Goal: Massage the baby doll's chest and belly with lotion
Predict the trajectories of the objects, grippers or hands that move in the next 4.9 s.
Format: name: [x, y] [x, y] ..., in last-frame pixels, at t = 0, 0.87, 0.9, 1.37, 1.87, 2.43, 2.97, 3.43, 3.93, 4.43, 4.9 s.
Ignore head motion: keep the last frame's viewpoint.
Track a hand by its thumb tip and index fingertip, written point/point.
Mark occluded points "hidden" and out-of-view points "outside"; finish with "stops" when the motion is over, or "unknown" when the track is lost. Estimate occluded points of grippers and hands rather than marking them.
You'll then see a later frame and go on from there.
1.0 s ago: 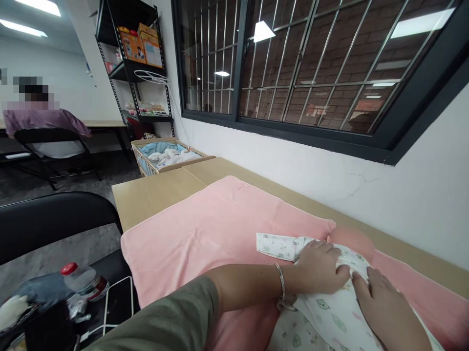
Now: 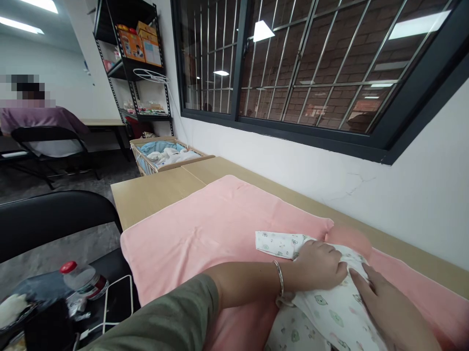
baby doll in white patterned pajamas: [334, 301] [334, 302] [334, 301] [334, 301] [333, 303] [326, 322] [327, 319] [328, 320] [346, 325] [346, 313] [346, 313]
left hand: [346, 265]/[336, 262] [343, 266]/[337, 262] [342, 267]/[336, 266] [345, 264]/[340, 253] [344, 263]/[341, 252] [330, 255]/[333, 245] [328, 253]/[332, 241] [328, 253]/[332, 241] [358, 259]/[359, 251] [454, 307]/outside [402, 289]/[440, 329]
right hand: [353, 269]/[351, 268] [351, 278]/[352, 276] [350, 280]/[352, 278] [353, 274]/[351, 267] [352, 271]/[354, 262] [343, 273]/[350, 254] [337, 274]/[345, 254] [340, 273]/[351, 253] outside outside outside

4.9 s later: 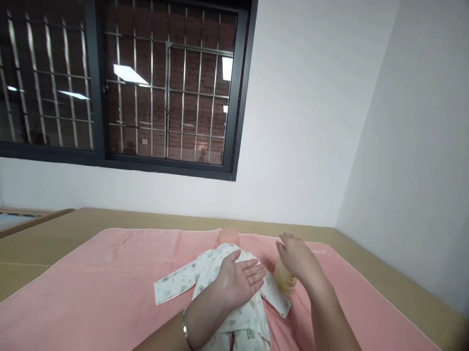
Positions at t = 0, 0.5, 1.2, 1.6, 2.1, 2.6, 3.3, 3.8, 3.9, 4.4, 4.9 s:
baby doll in white patterned pajamas: [229, 291] [229, 291] [229, 303] [230, 306] [230, 307] [229, 308] [229, 307] [229, 307] [229, 306] [230, 305] [227, 303]
left hand: [243, 250]/[259, 259] [227, 238]/[245, 235] [217, 241]/[222, 237] [226, 254]/[227, 247] [227, 255]/[226, 252] [225, 256]/[227, 253] [226, 258]/[223, 245] [226, 258]/[225, 247] [227, 258]/[226, 247] [227, 257]/[226, 247] [216, 253]/[217, 240]
right hand: [279, 239]/[276, 241] [206, 300]/[196, 272] [227, 260]/[232, 247] [232, 255]/[236, 251] [231, 256]/[232, 253] [232, 255]/[234, 257] [233, 256]/[236, 247] [233, 255]/[236, 256] [234, 255]/[234, 248] [233, 255]/[234, 248] [226, 258]/[227, 245]

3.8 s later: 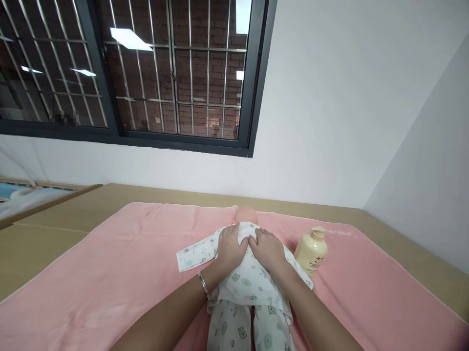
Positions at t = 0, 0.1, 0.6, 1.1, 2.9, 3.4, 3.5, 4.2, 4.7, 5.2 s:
left hand: [244, 237]/[242, 226] [245, 236]/[244, 226] [245, 235]/[244, 226] [234, 232]/[234, 219] [273, 232]/[293, 245] [248, 228]/[265, 232] [249, 229]/[265, 233] [235, 224]/[261, 228] [220, 218]/[264, 223] [256, 239]/[281, 232]
right hand: [252, 235]/[254, 235] [252, 234]/[252, 227] [251, 234]/[251, 227] [244, 237]/[245, 224] [307, 234]/[303, 235] [244, 266]/[247, 224] [239, 272]/[243, 228] [213, 297]/[221, 246] [228, 295]/[235, 249] [251, 256]/[241, 225]

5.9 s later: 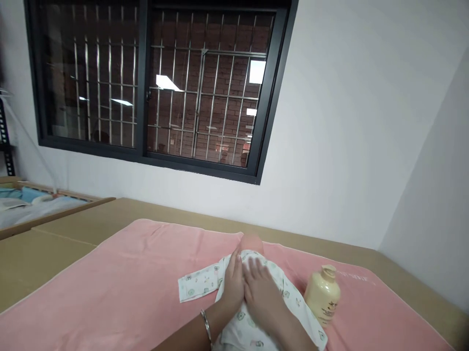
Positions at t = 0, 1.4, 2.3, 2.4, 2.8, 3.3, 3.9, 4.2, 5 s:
baby doll in white patterned pajamas: [251, 308] [255, 315] [253, 318] stops
left hand: [238, 253]/[239, 245] [252, 263]/[252, 254] [248, 265]/[249, 256] [250, 265]/[251, 255] [249, 266]/[247, 255] [248, 265]/[247, 255] [247, 266]/[248, 257] [247, 267]/[250, 264] [246, 265]/[248, 255]
right hand: [246, 274]/[246, 258] [257, 264]/[255, 258] [257, 266]/[259, 262] [257, 265]/[258, 255] [257, 265]/[258, 263] [256, 266]/[259, 256] [257, 267]/[261, 259] [258, 267]/[258, 267] [257, 266]/[260, 255]

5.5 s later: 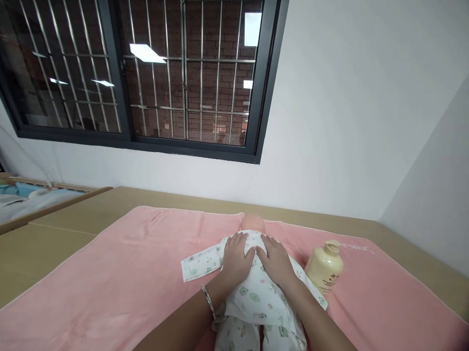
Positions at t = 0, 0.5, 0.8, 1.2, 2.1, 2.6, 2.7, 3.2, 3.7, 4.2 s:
right hand: [259, 245]/[261, 235] [260, 246]/[256, 235] [260, 247]/[260, 245] [259, 247]/[256, 235] [261, 246]/[264, 237] [258, 247]/[261, 234] [257, 247]/[259, 233] [260, 246]/[259, 242] [262, 244]/[263, 234] [252, 248]/[254, 231]

